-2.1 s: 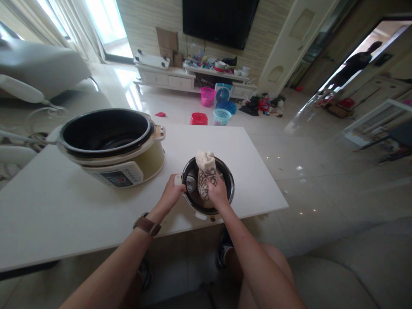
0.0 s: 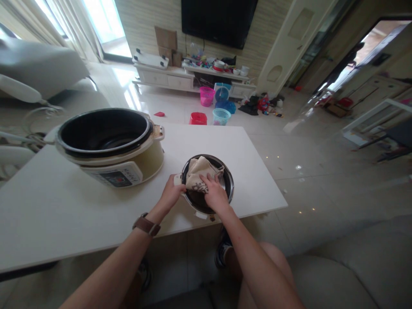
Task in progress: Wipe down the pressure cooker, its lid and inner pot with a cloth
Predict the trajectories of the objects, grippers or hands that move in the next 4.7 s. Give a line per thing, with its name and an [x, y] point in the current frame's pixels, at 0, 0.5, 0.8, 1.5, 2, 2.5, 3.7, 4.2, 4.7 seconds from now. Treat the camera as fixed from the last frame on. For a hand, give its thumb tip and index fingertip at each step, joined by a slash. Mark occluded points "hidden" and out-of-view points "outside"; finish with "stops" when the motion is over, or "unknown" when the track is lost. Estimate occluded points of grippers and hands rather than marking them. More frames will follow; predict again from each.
beige patterned cloth: [202, 173] [204, 174] [206, 174] [208, 178] [208, 183] [208, 175] hidden hidden [213, 173]
right hand: [209, 193]/[200, 175] [212, 192]/[203, 175] [213, 191]/[205, 177] [211, 192]/[206, 182] [209, 189]/[205, 184] [207, 178]/[209, 173] unknown

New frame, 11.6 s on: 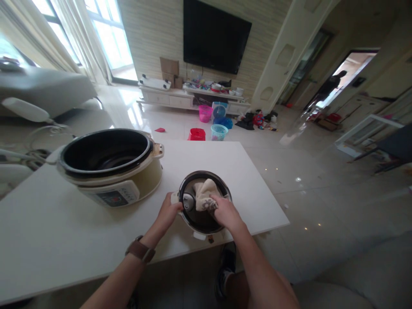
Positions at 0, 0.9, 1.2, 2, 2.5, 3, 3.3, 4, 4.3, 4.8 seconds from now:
beige patterned cloth: [207, 196] [203, 190] [204, 190] [200, 193] [212, 189] [264, 187] [257, 201] [255, 204] stops
round pressure cooker lid: [205, 203] [205, 202] [205, 202] [205, 203] [204, 202] [205, 202] [205, 201] [199, 200] [204, 193] [225, 167]
left hand: [180, 204]/[178, 195] [181, 205]/[179, 194] [182, 204]/[179, 194] [181, 205]/[178, 195] [182, 204]/[179, 195] [182, 203]/[179, 195] [183, 202]/[181, 194] [182, 203]/[173, 197] [181, 200]/[178, 194] [178, 201]/[176, 204]
right hand: [216, 208]/[206, 197] [209, 204]/[201, 196] [211, 205]/[203, 194] [202, 197]/[201, 190] [215, 192]/[215, 187] [264, 190]/[264, 183] [266, 203]/[270, 199] [220, 208]/[222, 209] [226, 202]/[228, 203] [233, 173]/[235, 171]

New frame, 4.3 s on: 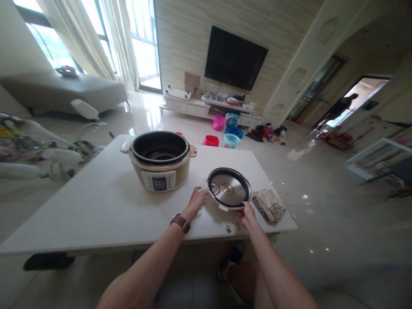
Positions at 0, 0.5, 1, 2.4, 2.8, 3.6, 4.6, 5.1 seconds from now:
beige patterned cloth: [269, 206] [269, 206] [269, 206] [269, 206] [269, 206] [269, 206] [268, 202] [262, 188]
round pressure cooker lid: [228, 189] [243, 171] [243, 165] stops
black and copper inner pot: [160, 149] [160, 149] [160, 149] [156, 143] [181, 121] [216, 193] stops
left hand: [208, 192]/[204, 188] [208, 192]/[205, 194] [205, 192]/[200, 191] [187, 186]/[187, 185] [179, 183]/[180, 183] [193, 190]/[187, 192] [197, 190]/[192, 191] [199, 190]/[194, 192]
right hand: [241, 201]/[243, 201] [249, 177]/[250, 176] [225, 165]/[226, 166] [177, 134]/[182, 132] [214, 112]/[217, 111] [238, 179]/[242, 180] [265, 209]/[267, 202] [262, 197]/[260, 191]

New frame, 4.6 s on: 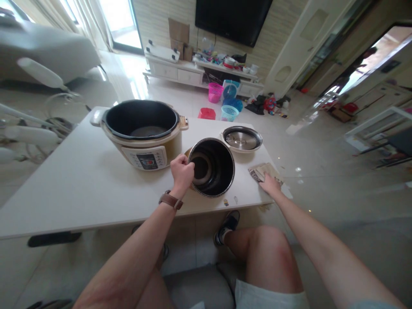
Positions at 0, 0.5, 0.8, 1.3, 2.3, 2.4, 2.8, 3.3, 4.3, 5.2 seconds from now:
beige patterned cloth: [265, 176] [262, 163] [207, 165] [207, 159] [202, 166] [198, 167] [197, 168] [197, 170] [197, 176] [202, 176]
left hand: [190, 167]/[184, 169] [192, 167]/[186, 169] [192, 168]/[187, 170] [196, 170]/[190, 171] [187, 169]/[180, 171] [186, 169]/[179, 171] [184, 165]/[178, 169] [185, 167]/[179, 170] [181, 166]/[175, 174] [178, 165]/[175, 164]
right hand: [262, 183]/[264, 176] [261, 172]/[259, 166] [209, 180]/[203, 163] [206, 178]/[197, 159] [202, 181]/[196, 165] [200, 180]/[193, 167] [196, 176]/[192, 166] [201, 181]/[191, 172] [202, 188]/[196, 183] [202, 184]/[198, 186]

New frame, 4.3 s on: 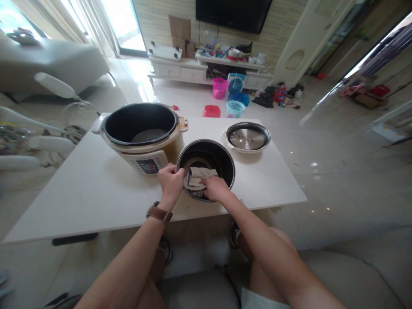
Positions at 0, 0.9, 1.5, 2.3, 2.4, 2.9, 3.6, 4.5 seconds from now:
beige patterned cloth: [200, 179] [204, 180] [206, 174] [210, 179] [208, 177] [209, 178] [212, 175] [206, 181]
black and copper inner pot: [206, 170] [206, 174] [216, 172] [223, 173] [222, 173] [216, 172] [217, 171] [212, 172]
left hand: [181, 171]/[175, 180] [178, 169]/[174, 169] [189, 170]/[184, 175] [199, 176]/[195, 182] [198, 177]/[195, 182] [188, 168]/[189, 153] [193, 169]/[199, 152] [187, 168]/[186, 155]
right hand: [205, 191]/[199, 186] [205, 187]/[202, 189] [210, 187]/[201, 179] [212, 188]/[206, 181] [210, 187]/[203, 179] [213, 188]/[209, 186] [215, 186]/[211, 184] [211, 191]/[207, 190]

